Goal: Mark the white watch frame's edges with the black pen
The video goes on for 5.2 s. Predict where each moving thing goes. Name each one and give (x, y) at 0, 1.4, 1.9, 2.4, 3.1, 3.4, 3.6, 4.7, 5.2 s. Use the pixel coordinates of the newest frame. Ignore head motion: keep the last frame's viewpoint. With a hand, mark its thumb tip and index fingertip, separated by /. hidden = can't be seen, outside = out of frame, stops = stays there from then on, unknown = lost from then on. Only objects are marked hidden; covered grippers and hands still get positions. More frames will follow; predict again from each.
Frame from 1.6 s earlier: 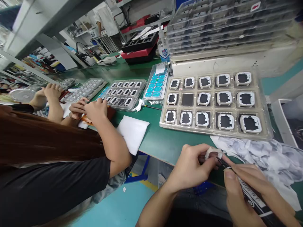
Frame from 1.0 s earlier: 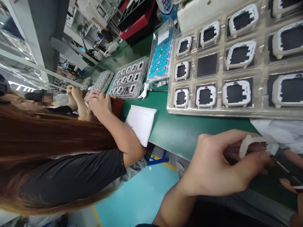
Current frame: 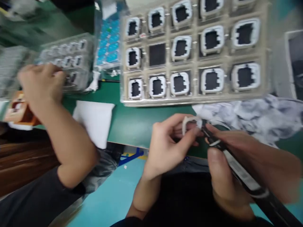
black marker pen: (249, 182) (275, 210) outside (259, 209) (260, 205) (263, 208) (262, 212) outside hidden
white watch frame: (192, 125) (196, 131) (196, 132) (196, 130) (196, 128) (196, 128) (197, 127) (197, 132) (194, 132)
left hand: (209, 130)/(201, 123) (218, 139)/(204, 135) (216, 144)/(204, 131) (206, 138)/(200, 135) (205, 137)/(199, 135) (209, 136)/(199, 134) (209, 134)/(201, 133) (212, 143)/(207, 136) (208, 143)/(201, 136)
right hand: (206, 148)/(215, 144) (212, 151)/(223, 153) (209, 165)/(216, 169) (207, 149)/(217, 149) (205, 147)/(218, 150) (208, 151)/(218, 154) (206, 152)/(217, 154) (214, 171)/(222, 173) unknown

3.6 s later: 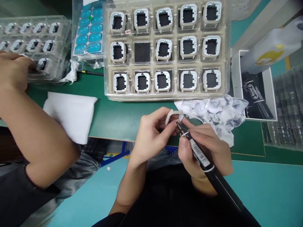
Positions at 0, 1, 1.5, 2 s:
black marker pen: (209, 169) (211, 179) hidden hidden
right hand: (180, 137)/(185, 134) (184, 149)/(188, 148) unknown

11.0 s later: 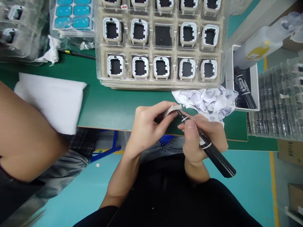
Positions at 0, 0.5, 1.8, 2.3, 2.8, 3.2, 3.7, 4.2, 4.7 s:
black marker pen: (206, 144) (208, 144) (209, 143) (208, 144) (210, 149) (211, 152) (210, 154) (204, 156) (209, 156)
left hand: (178, 113)/(179, 110) (177, 112)/(178, 111) (179, 114)/(178, 113) (178, 114)/(177, 114) (187, 117)/(177, 114) (190, 115)/(177, 116) (185, 114)/(178, 117) (185, 114)/(178, 116) (184, 113)/(176, 117)
right hand: (184, 121)/(189, 121) (185, 121)/(188, 126) (186, 122)/(188, 125) (186, 121)/(189, 124) (185, 127)/(191, 126) (186, 131)/(193, 128) (188, 131)/(194, 128) (181, 136)/(187, 135) (185, 141)/(190, 137)

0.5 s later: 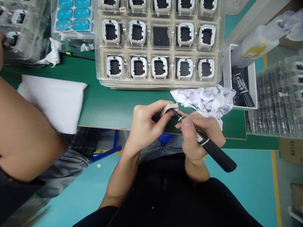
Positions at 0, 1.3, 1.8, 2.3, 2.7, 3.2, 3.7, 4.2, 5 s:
black marker pen: (205, 141) (206, 140) (206, 141) (207, 146) (208, 149) (207, 150) (201, 152) (205, 152) (206, 153)
left hand: (175, 111)/(176, 110) (177, 113)/(176, 112) (176, 113)/(176, 113) (185, 115)/(175, 113) (187, 113)/(176, 115) (183, 112)/(177, 115) (183, 113)/(177, 115) (182, 111)/(174, 116) (179, 111)/(183, 100)
right hand: (183, 119)/(186, 124) (184, 120)/(186, 123) (184, 119)/(187, 122) (183, 125)/(189, 124) (184, 129)/(190, 126) (185, 129)/(191, 125) (179, 134)/(184, 132) (183, 138)/(187, 134) (184, 139)/(188, 135)

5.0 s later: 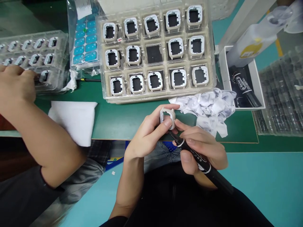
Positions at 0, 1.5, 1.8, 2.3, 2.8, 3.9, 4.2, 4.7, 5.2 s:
black marker pen: (201, 163) (206, 159) (206, 160) (205, 161) stops
white watch frame: (167, 118) (154, 113) (154, 116) (155, 116) (158, 116) (154, 116) (150, 116) stops
left hand: (175, 120)/(179, 108) (178, 119)/(165, 114) (182, 119)/(162, 122) (179, 116)/(162, 120) (180, 116)/(165, 120) (180, 118)/(162, 122) (173, 116)/(158, 123) (171, 119)/(157, 124) (169, 119)/(159, 126)
right hand: (180, 148)/(182, 145) (183, 141)/(190, 134) (183, 141)/(190, 135) (183, 140)/(191, 134) (184, 141)/(190, 135) (185, 140)/(189, 136) stops

